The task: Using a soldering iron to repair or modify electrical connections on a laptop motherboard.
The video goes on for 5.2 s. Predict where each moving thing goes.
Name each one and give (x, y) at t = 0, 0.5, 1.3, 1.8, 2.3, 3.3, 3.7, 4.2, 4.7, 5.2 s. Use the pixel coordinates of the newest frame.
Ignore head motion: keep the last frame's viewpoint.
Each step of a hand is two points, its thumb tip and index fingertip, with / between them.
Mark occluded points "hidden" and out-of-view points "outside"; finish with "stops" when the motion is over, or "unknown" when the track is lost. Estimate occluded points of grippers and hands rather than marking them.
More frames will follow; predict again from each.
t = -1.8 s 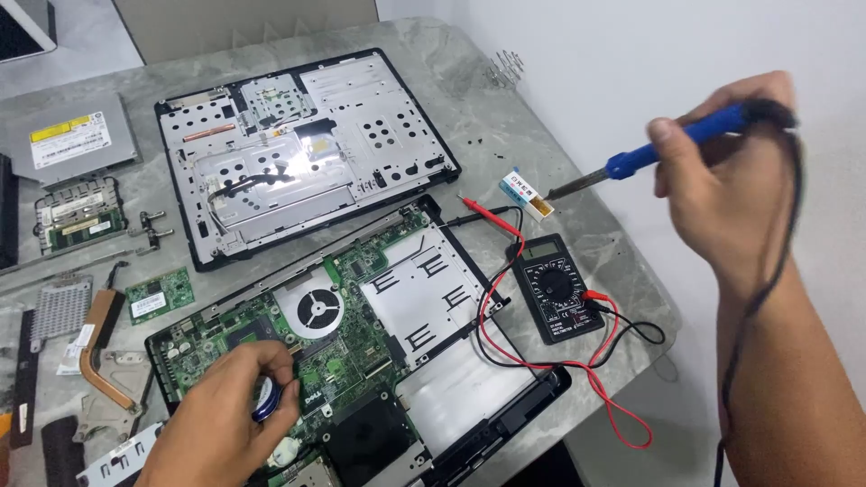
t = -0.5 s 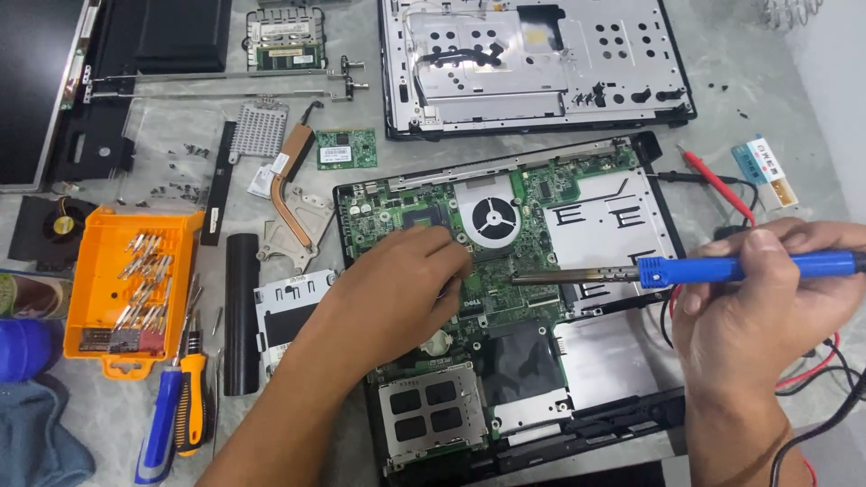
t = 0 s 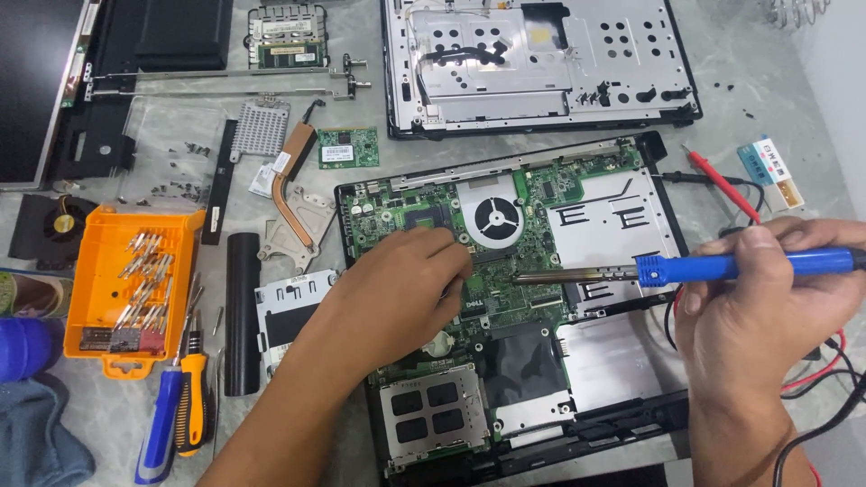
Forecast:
blue-handled soldering iron: (668, 271) (670, 271) (669, 267) (669, 266) (669, 266) (669, 268) (684, 265) (664, 270) (650, 270) (650, 271)
left hand: (455, 285)/(457, 283) (455, 283)/(455, 286) (454, 285)/(452, 289) (453, 285)/(453, 289) (454, 283)/(456, 288) (455, 285)/(455, 289) (453, 287)/(456, 285) (445, 288)/(458, 250) (438, 283)/(461, 243) (447, 286)/(468, 247)
right hand: (757, 225)/(792, 242) (752, 228)/(797, 243) (748, 222)/(784, 238) (749, 222)/(785, 239) (754, 223)/(787, 241) (751, 224)/(787, 238) (765, 223)/(796, 238) (762, 228)/(792, 252) (738, 232)/(773, 253) (746, 233)/(778, 251)

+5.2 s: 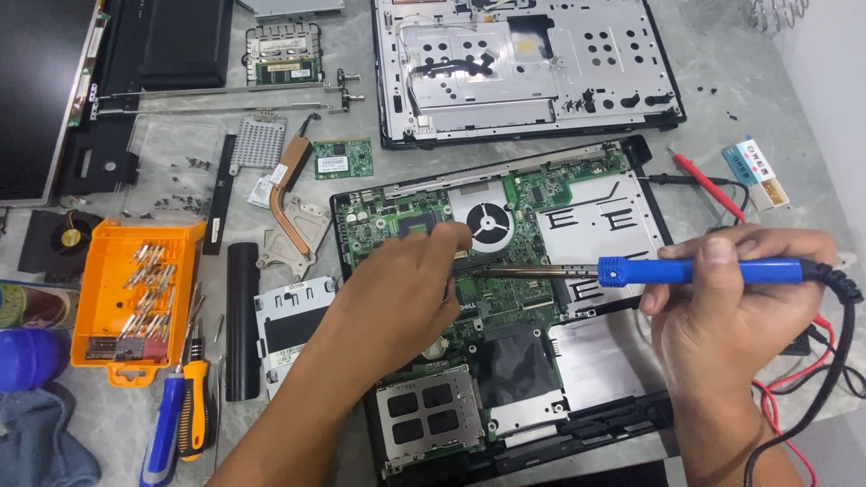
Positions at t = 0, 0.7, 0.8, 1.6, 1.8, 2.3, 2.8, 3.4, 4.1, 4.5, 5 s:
blue-handled soldering iron: (632, 271) (640, 271) (641, 270) (641, 271) (655, 273) (645, 264) stops
right hand: (719, 232)/(751, 248) (727, 231)/(756, 249) (728, 228)/(758, 250) (727, 227)/(756, 246) (741, 230)/(776, 249) (718, 219)/(743, 231) (710, 218)/(739, 231) (705, 216)/(734, 229) stops

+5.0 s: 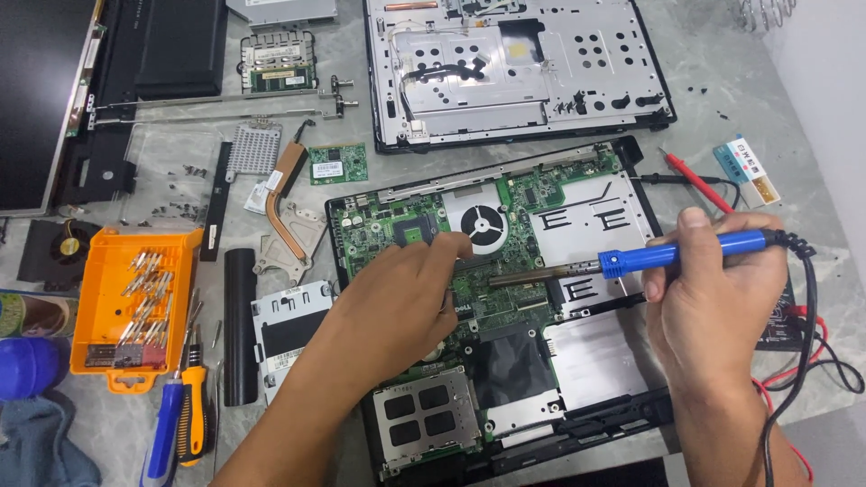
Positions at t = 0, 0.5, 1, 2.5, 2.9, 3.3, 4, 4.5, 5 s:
left hand: (437, 300)/(462, 260) (436, 300)/(463, 260) (435, 300)/(462, 260) (439, 307)/(477, 268) (445, 311)/(478, 266) (446, 312)/(478, 268) (443, 309)/(471, 265) (446, 309)/(475, 265) (449, 309)/(479, 267)
right hand: (691, 212)/(723, 228) (686, 224)/(719, 225) (698, 223)/(727, 229) (698, 223)/(726, 229) (694, 222)/(724, 228) (690, 221)/(719, 231) (687, 214)/(711, 238) stops

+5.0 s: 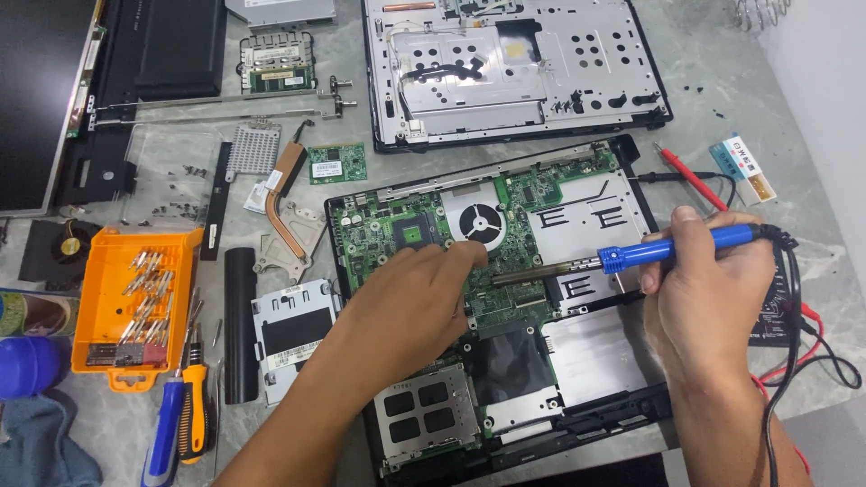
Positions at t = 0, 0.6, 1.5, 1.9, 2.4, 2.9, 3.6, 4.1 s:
blue-handled soldering iron: (633, 256) (633, 256) (633, 257) (632, 256) (634, 258) (644, 258) (702, 233) (676, 253)
left hand: (448, 306)/(477, 264) (446, 305)/(474, 263) (445, 302)/(472, 262) (448, 307)/(472, 262) (448, 304)/(475, 261) (449, 305)/(474, 262) (431, 285)/(435, 277) (458, 292)/(434, 284)
right hand: (683, 208)/(703, 237) (686, 211)/(708, 236) (688, 211)/(712, 232) (688, 213)/(716, 226) (690, 216)/(719, 226) (710, 215)/(736, 228) (820, 208)/(781, 222) (736, 241)/(749, 232)

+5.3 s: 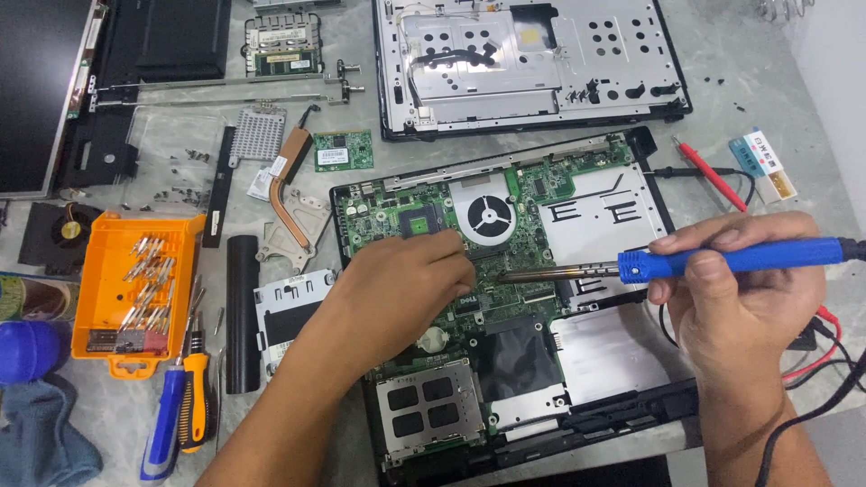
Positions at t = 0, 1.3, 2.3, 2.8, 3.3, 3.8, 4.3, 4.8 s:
blue-handled soldering iron: (654, 265) (655, 268) (661, 271) (665, 273) (734, 264) (750, 268) (792, 265) (763, 403)
small blue spool of solder wire: hidden hidden hidden hidden (436, 275) (425, 271) (491, 333) (631, 465)
left hand: (460, 277)/(457, 289) (459, 279)/(456, 293) (462, 280)/(468, 291) (471, 291)/(468, 294) (455, 277)/(454, 282) (467, 260)/(478, 256) (450, 241)/(464, 252) (591, 406)/(619, 420)
right hand: (698, 252)/(732, 241) (701, 251)/(734, 244) (700, 252)/(731, 249) (683, 258)/(722, 253) (775, 245)/(807, 250) (806, 245)/(812, 254) (813, 284)/(846, 274) outside/(658, 426)

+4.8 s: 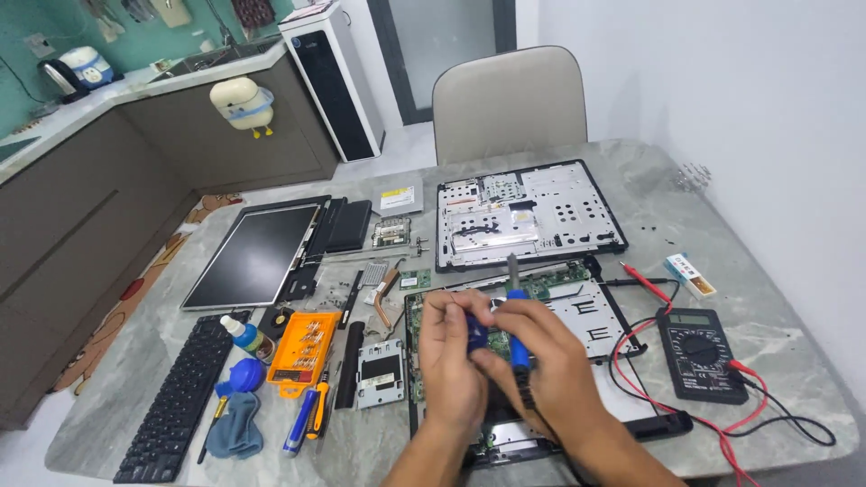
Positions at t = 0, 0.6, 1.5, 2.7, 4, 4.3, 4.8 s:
blue-handled soldering iron: (518, 308) (554, 321) (544, 346) (582, 285) (608, 303) (621, 350) (612, 344)
small blue spool of solder wire: (476, 331) (516, 352) (506, 364) (444, 309) hidden hidden hidden
left hand: (457, 306)/(468, 312) (442, 343)/(461, 346) (469, 376)/(460, 313) (442, 294)/(454, 304) (467, 324)/(469, 318) (471, 323)/(465, 322) (470, 326)/(470, 326)
right hand: (478, 351)/(486, 319) (518, 362)/(521, 343) (503, 372)/(506, 359) (604, 255)/(625, 252) (624, 273)/(645, 278) (642, 342)/(658, 335) (632, 331)/(657, 332)

